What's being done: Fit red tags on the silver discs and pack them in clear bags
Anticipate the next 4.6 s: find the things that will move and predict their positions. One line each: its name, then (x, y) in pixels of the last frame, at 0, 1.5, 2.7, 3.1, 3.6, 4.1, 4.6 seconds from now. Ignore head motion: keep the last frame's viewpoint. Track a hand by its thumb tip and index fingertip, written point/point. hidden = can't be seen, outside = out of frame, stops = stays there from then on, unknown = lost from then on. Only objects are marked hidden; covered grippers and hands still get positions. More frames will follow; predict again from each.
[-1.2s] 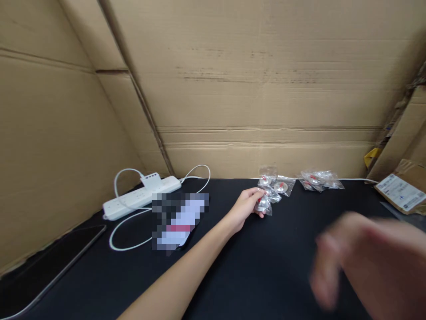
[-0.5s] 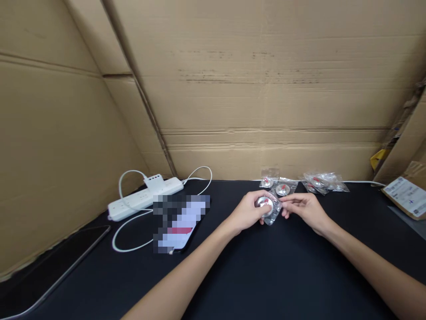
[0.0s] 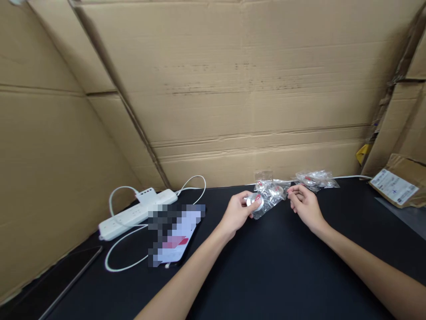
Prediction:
clear plastic bag: (266, 200) (260, 204) (247, 203) (243, 200) stops
silver disc: (255, 202) (267, 205) (279, 202) (272, 208) (268, 207) (268, 211) hidden
silver disc: (255, 202) (267, 205) (280, 203) (275, 208) (287, 197) (270, 210) hidden
red tag: (258, 198) (274, 206) (286, 204) (278, 208) (267, 206) (268, 212) hidden
left hand: (265, 200)/(261, 202) (261, 189)/(266, 194) (244, 197)/(235, 206) (273, 205)/(274, 208) (267, 204)/(264, 206) (267, 208)/(269, 210) (273, 210)/(277, 210)
right hand: (286, 192)/(288, 193) (275, 205)/(274, 206) (283, 199)/(284, 202) (279, 202)/(277, 206) (284, 197)/(285, 197) (277, 211)/(272, 213) (276, 212)/(275, 216)

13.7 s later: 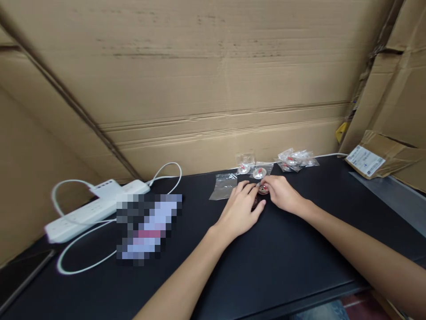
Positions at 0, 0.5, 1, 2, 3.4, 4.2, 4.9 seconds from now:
silver disc: (255, 201) (253, 201) (251, 201) (256, 189) (255, 191) (255, 187) hidden
red tag: (264, 188) (280, 178) (278, 175) (263, 187) (257, 190) (252, 189) hidden
left hand: (265, 201)/(264, 190) (251, 193)/(249, 186) (253, 198)/(250, 199) (260, 188)/(264, 186) (258, 191)/(256, 188) (251, 189)/(249, 186) (256, 188)/(252, 188)
right hand: (268, 185)/(262, 190) (277, 179)/(274, 182) (270, 175)/(266, 177) (262, 189)/(258, 190) (257, 192)/(256, 191) (255, 196)/(254, 181) (255, 200)/(251, 184)

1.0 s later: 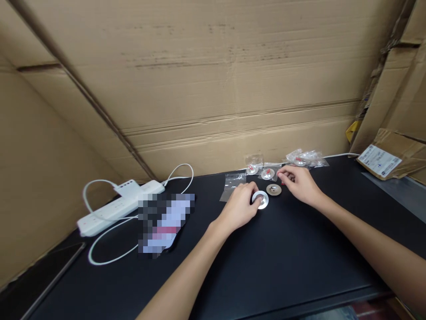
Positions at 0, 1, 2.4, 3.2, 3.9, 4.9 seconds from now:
silver disc: (260, 200) (265, 189) (265, 190) (264, 186) hidden (255, 196)
red tag: (287, 175) (272, 187) (266, 189) (261, 188) hidden (279, 182)
left hand: (262, 198)/(259, 198) (269, 187)/(273, 186) (267, 190)/(265, 188) (261, 188)/(258, 186) (265, 187)/(261, 187) (253, 196)/(252, 195)
right hand: (279, 175)/(275, 177) (271, 188)/(267, 190) (266, 191)/(265, 190) (264, 196)/(263, 181) (264, 200)/(260, 184) (280, 184)/(278, 185)

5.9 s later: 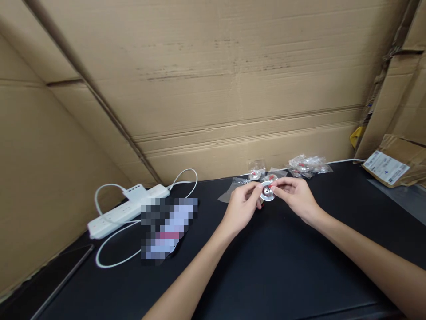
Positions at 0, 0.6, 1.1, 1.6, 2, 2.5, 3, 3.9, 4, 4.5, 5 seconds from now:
red tag: (270, 188) (270, 186) (272, 191) (273, 190) (273, 193) (273, 192) (271, 195) (263, 196) (263, 194) (267, 195) (273, 188)
left hand: (264, 185)/(269, 194) (261, 191)/(264, 192) (270, 197)/(273, 193) (274, 199)/(275, 194) (270, 196)/(269, 196) (271, 196)/(268, 194) (268, 197)/(270, 196) (263, 196)/(260, 194) (261, 194)/(258, 193) (265, 195)/(259, 192) (258, 196)/(256, 190)
right hand: (271, 188)/(271, 187) (271, 190)/(268, 187) (273, 193)/(268, 195) (274, 192)/(270, 194) (273, 194)/(268, 196) (273, 194)/(269, 196) (268, 196)/(269, 196) (266, 197)/(263, 186) (267, 195)/(265, 187) (267, 194)/(267, 197) (272, 188)/(272, 187)

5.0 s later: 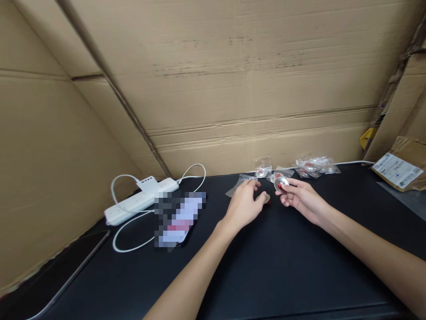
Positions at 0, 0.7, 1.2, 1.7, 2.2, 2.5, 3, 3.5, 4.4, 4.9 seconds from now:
silver disc: (265, 198) (267, 197) (266, 191) (271, 194) (267, 189) (270, 188) (271, 187) (271, 189) (274, 185) (278, 190)
silver disc: (281, 185) (281, 186) (280, 186) (272, 193) (268, 188) (271, 187) (273, 187) (272, 189) (275, 184) (279, 190)
red tag: (281, 186) (280, 187) (280, 186) (272, 195) (274, 190) (275, 186) (278, 189) (275, 189) (274, 194) (281, 194)
left hand: (265, 193)/(263, 187) (273, 195)/(268, 194) (269, 192)/(267, 187) (266, 186)/(270, 188) (265, 186)/(266, 188) (268, 186)/(270, 184) (270, 184)/(272, 183) (272, 185)/(270, 185) (273, 185)/(275, 184) (275, 187)/(280, 189)
right hand: (280, 185)/(279, 185) (279, 186)/(278, 185) (279, 184)/(279, 184) (288, 184)/(278, 175) (276, 196)/(265, 184) (276, 194)/(269, 181) (276, 195)/(272, 183) (275, 197)/(269, 183) (279, 196)/(275, 188) (283, 198)/(282, 195)

